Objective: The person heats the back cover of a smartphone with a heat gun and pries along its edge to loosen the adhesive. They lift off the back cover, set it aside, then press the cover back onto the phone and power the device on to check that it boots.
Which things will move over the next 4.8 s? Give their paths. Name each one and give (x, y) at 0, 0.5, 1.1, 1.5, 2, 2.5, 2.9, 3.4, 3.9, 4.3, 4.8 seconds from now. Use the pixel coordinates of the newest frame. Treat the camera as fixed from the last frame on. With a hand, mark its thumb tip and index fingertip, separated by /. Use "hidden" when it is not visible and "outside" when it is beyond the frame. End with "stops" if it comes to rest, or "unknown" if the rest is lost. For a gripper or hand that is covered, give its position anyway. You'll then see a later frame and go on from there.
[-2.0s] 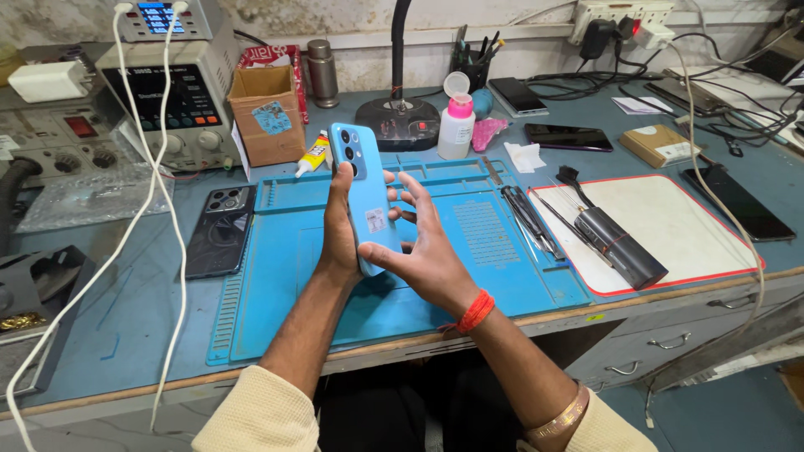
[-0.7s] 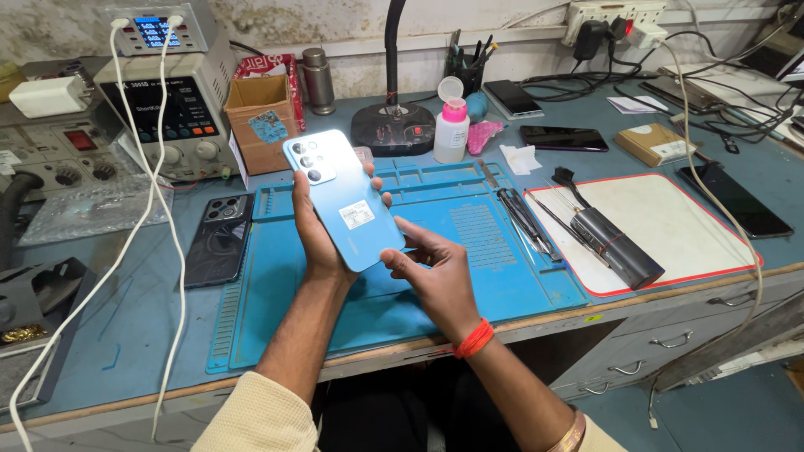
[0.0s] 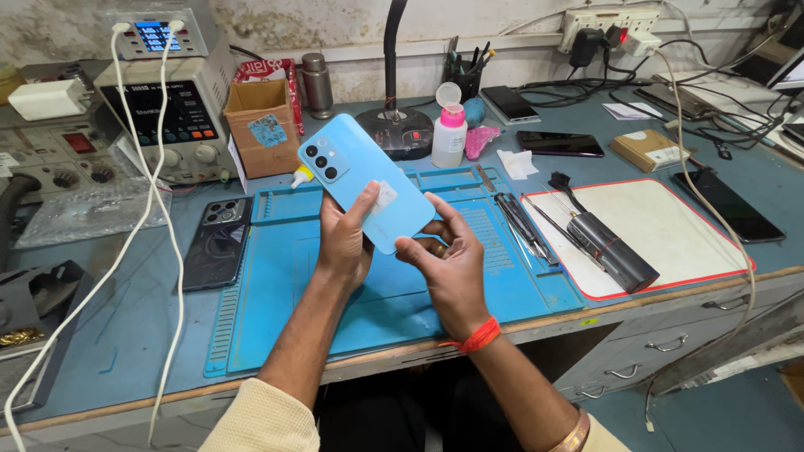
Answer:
light blue smartphone: (366, 183) (367, 183) (379, 189) (398, 203) (403, 206) (420, 224) (428, 232) (432, 237) (432, 234) (432, 232) (425, 235)
left hand: (366, 182)/(367, 166) (376, 188)/(367, 173) (389, 201)/(383, 177) (410, 220)/(409, 194) (409, 220)/(416, 199) (425, 239)/(426, 207) (435, 251)/(434, 219) (439, 253)/(440, 212) (439, 252)/(433, 199) (406, 221)/(421, 199) (416, 220)/(428, 197)
right hand: (395, 243)/(419, 195) (420, 229)/(421, 202) (439, 219)/(436, 230) (439, 206)/(435, 206) (442, 222)/(429, 209) (450, 199)/(447, 189) (462, 169)/(453, 160) (421, 169)/(439, 178) (409, 188)/(441, 164) (402, 221)/(461, 152) (394, 259)/(473, 179)

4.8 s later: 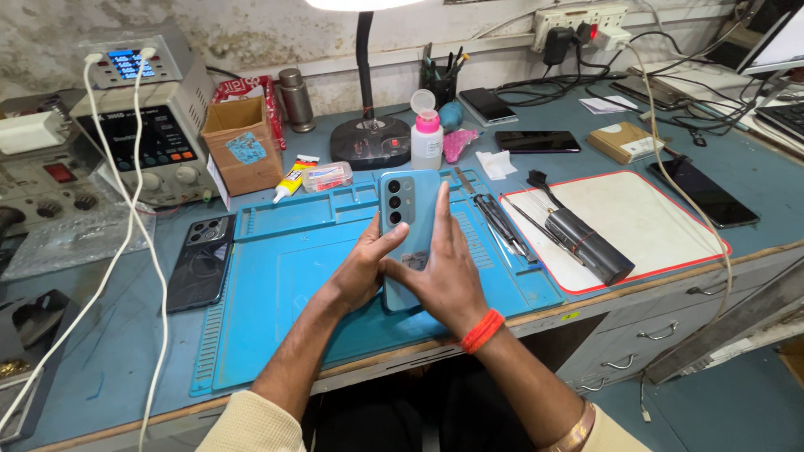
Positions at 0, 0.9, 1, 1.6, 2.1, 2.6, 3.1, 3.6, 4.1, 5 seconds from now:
light blue smartphone: (410, 240) (414, 274) (413, 276) (419, 278) (364, 256) (341, 278) (338, 283) (335, 283) (352, 263) (405, 236)
beige charging cable: (714, 231) (714, 231) (727, 247) (799, 226) (656, 221) (635, 217) (648, 224) (653, 223) stops
left hand: (399, 226)/(411, 202) (400, 265)/(437, 249) (400, 266)/(437, 251) (403, 267)/(436, 250) (341, 253)/(361, 212) (318, 269)/(344, 238) (321, 277)/(350, 242) (321, 277)/(347, 244) (318, 240)/(336, 228) (368, 233)/(384, 212)
right hand: (379, 266)/(452, 182) (690, 309)/(721, 302) (635, 322)/(637, 322) (598, 378)/(615, 416) (502, 270)/(501, 255) (422, 288)/(433, 269) (421, 291)/(443, 267) (418, 294)/(437, 260) (391, 300)/(382, 259) (441, 231)/(393, 234)

